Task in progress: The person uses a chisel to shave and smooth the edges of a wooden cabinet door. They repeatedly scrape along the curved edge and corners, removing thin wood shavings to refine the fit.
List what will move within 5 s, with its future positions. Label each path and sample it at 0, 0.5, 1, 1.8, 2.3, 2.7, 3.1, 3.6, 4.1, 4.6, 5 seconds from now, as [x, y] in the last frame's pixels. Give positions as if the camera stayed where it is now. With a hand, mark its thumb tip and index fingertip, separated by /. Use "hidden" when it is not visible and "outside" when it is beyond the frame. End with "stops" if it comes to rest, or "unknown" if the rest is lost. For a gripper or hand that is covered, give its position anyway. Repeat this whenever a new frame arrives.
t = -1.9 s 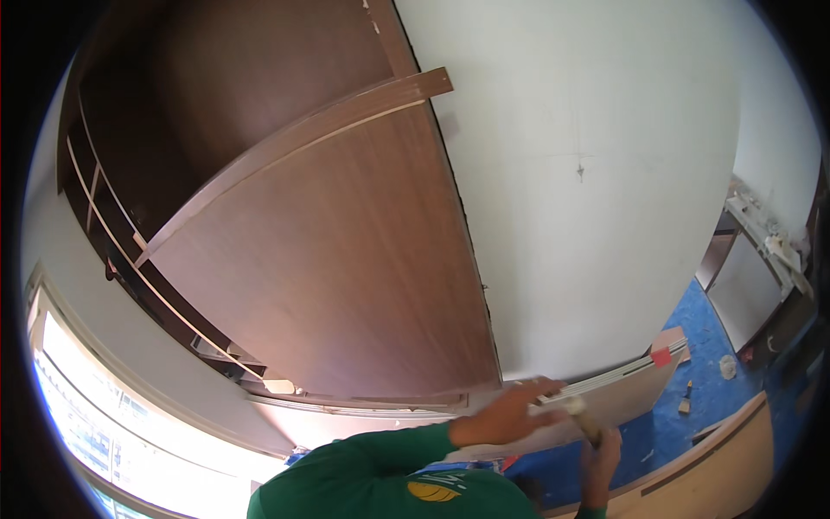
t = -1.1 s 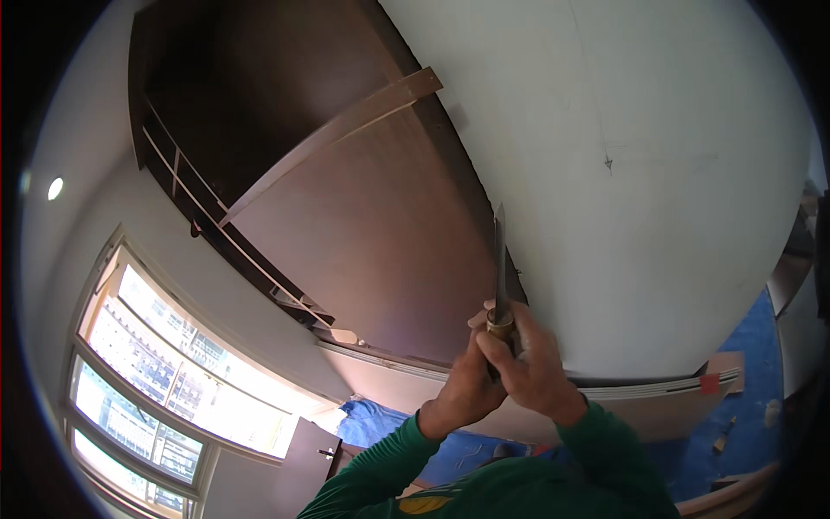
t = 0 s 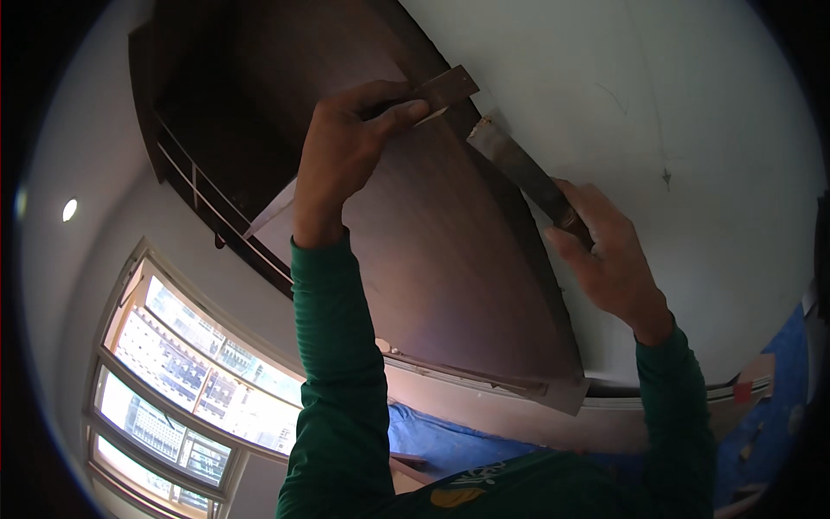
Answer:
wide steel chisel with amber handle: [550, 199] [589, 269] [627, 369] [629, 323] [529, 188] [523, 182] [511, 173] [575, 246] [575, 244] [574, 240] [577, 231]
left hand: [421, 106]/[409, 94] [493, 229]/[444, 188] [614, 309]/[608, 316] [521, 287]/[512, 284] [517, 182]/[508, 171] [516, 183]/[507, 162] [533, 221]/[519, 194] [625, 232]/[531, 195] [636, 220]/[546, 194] [631, 192]/[547, 196] [631, 173]/[551, 179]
right hand: [549, 230]/[555, 182] [587, 295]/[597, 256] [623, 395]/[644, 363] [617, 349]/[634, 302] [534, 226]/[533, 172] [529, 215]/[526, 162] [524, 224]/[520, 170] [563, 230]/[555, 233] [569, 218]/[555, 233] [555, 215]/[549, 236] [553, 207]/[544, 221]

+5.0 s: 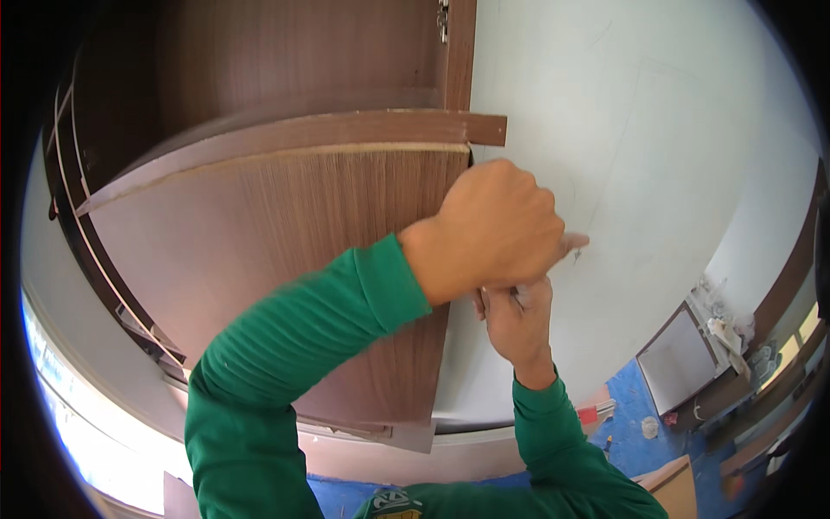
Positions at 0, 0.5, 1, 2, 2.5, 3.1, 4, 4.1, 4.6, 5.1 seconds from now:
wide steel chisel with amber handle: [510, 289] [514, 298] [511, 294] [537, 340] [493, 274] [474, 209] [542, 239] [533, 222] [518, 324] [498, 321]
left hand: [568, 250]/[495, 241] [565, 255]/[497, 248] [565, 258]/[495, 249] [544, 312]/[517, 332] [499, 316]/[501, 288] [527, 319]/[518, 294] [531, 355]/[543, 320] [526, 339]/[533, 304] [547, 289]/[523, 265] [526, 288]/[498, 260]
right hand: [486, 266]/[473, 277] [488, 273]/[474, 284] [487, 272]/[472, 287] [516, 372]/[552, 321] [481, 319]/[488, 282] [457, 327]/[454, 320] [499, 353]/[492, 352] [504, 344]/[495, 352] [500, 338]/[479, 335] [481, 329]/[455, 321]

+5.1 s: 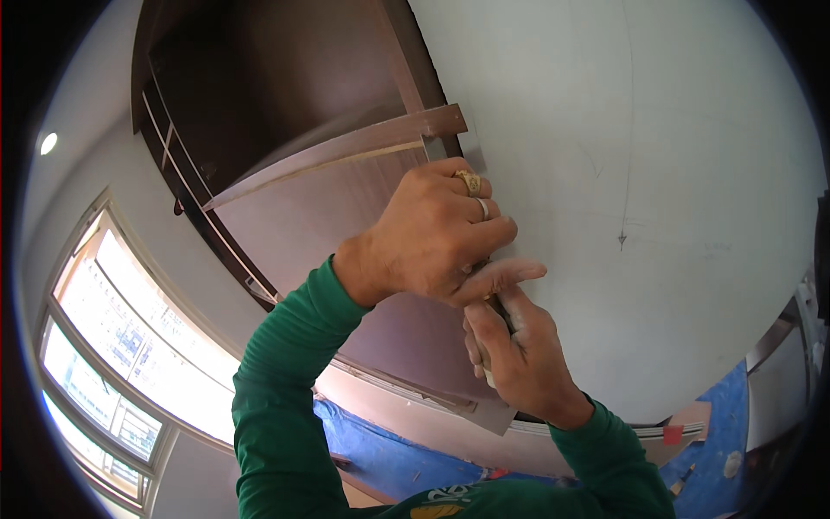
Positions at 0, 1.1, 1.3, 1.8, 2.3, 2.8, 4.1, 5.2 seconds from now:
wide steel chisel with amber handle: [493, 301] [498, 290] [497, 284] [498, 288] [498, 289] [500, 267] stops
left hand: [522, 271]/[492, 240] [532, 257]/[472, 244] [532, 246]/[472, 234] [521, 237]/[483, 238] [523, 239]/[481, 243] [538, 210]/[482, 218] [525, 216]/[489, 219] [533, 221]/[477, 225]
right hand: [470, 306]/[462, 296] [476, 298]/[469, 283] [479, 293]/[468, 288] [480, 294]/[472, 275] [480, 298]/[472, 291] [483, 278]/[477, 253] [481, 278]/[476, 263] [480, 278]/[480, 254]

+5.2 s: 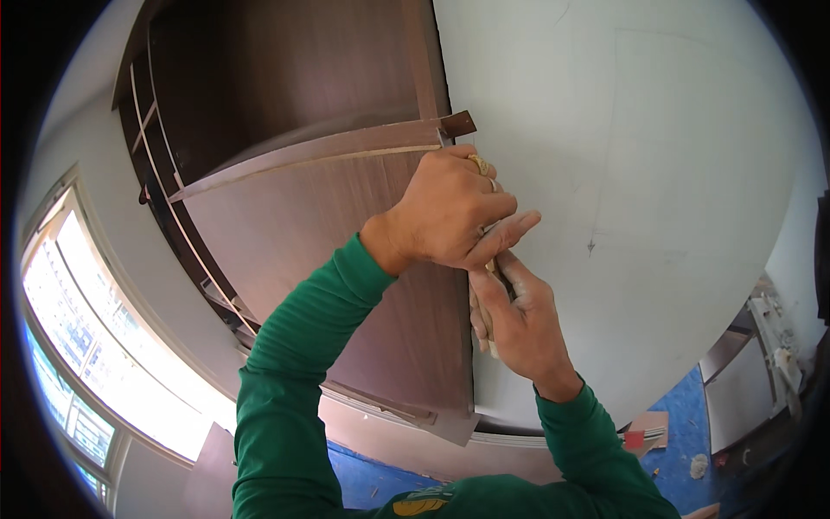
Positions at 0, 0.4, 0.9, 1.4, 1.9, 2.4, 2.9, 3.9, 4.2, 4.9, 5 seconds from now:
wide steel chisel with amber handle: [493, 267] [511, 281] [512, 399] [516, 310] [482, 228] [476, 218] [477, 215] [524, 429] [534, 433] [492, 445] [470, 444]
left hand: [527, 221]/[475, 224] [449, 143]/[447, 119] [417, 97]/[370, 117] [399, 127]/[380, 129] [405, 136]/[392, 125] [446, 181]/[403, 118] [458, 188]/[406, 117] [390, 144]/[381, 132] [387, 141]/[373, 132] [359, 151]/[364, 127] [361, 151]/[369, 127]
right hand: [477, 271]/[470, 253] [510, 316]/[496, 292] [524, 423]/[517, 397] [522, 337]/[522, 293] [491, 261]/[494, 213] [487, 259]/[487, 212] [489, 259]/[488, 213] [533, 441]/[528, 423] [543, 444]/[535, 429] [488, 447]/[490, 437] [469, 453]/[472, 444]

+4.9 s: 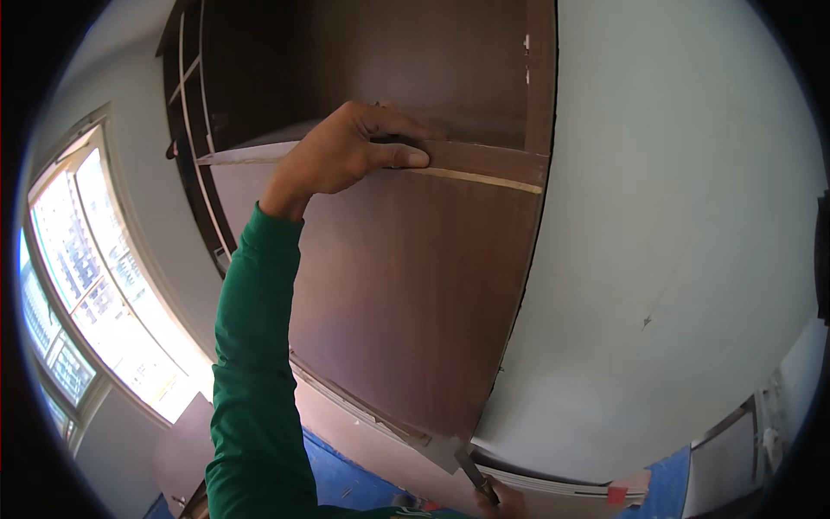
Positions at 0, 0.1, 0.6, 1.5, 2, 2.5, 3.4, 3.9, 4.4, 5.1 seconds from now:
wide steel chisel with amber handle: [481, 483] [460, 478] [439, 476] [387, 458] [322, 430] [342, 459] [321, 474] [311, 467] [306, 494] [355, 499]
left hand: [422, 165]/[432, 137] [426, 166]/[439, 139] [448, 147]/[438, 121] [284, 148]/[274, 139] [230, 152]/[230, 150] [261, 277]/[260, 275] [261, 352]/[265, 350] unknown
right hand: [478, 484]/[481, 473] [458, 488]/[461, 478] [435, 491]/[442, 482] [381, 473]/[391, 464] [317, 441]/[328, 436] [329, 471]/[346, 470] [304, 483]/[317, 487] [291, 470]/[299, 475] [291, 466]/[291, 479] [338, 470]/[337, 478]

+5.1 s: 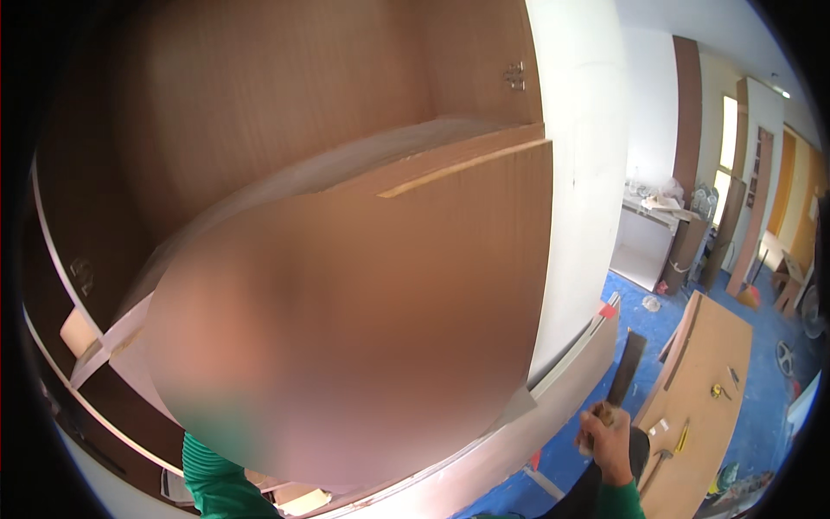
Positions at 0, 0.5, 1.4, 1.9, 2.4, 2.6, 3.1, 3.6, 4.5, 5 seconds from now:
wide steel chisel with amber handle: [615, 396] [658, 297] [720, 344] [715, 337] [724, 391] [724, 399] [726, 369] [717, 355] [677, 290] [109, 180]
left hand: [258, 270]/[247, 242] [211, 247]/[196, 249] [240, 298]/[214, 303] [246, 303]/[218, 300] [240, 302]/[213, 301] [256, 291]/[221, 289] [524, 161]/[495, 148] [535, 164]/[491, 156] [219, 333]/[175, 356] [221, 275]/[170, 336]
right hand: [584, 414]/[587, 420] [647, 313]/[653, 318] [718, 357]/[726, 366] [724, 350]/[725, 345] [740, 398]/[733, 392] [738, 401]/[730, 398] [739, 374]/[733, 373] [726, 360]/[723, 359] [709, 297]/[695, 294] [130, 121]/[104, 141]

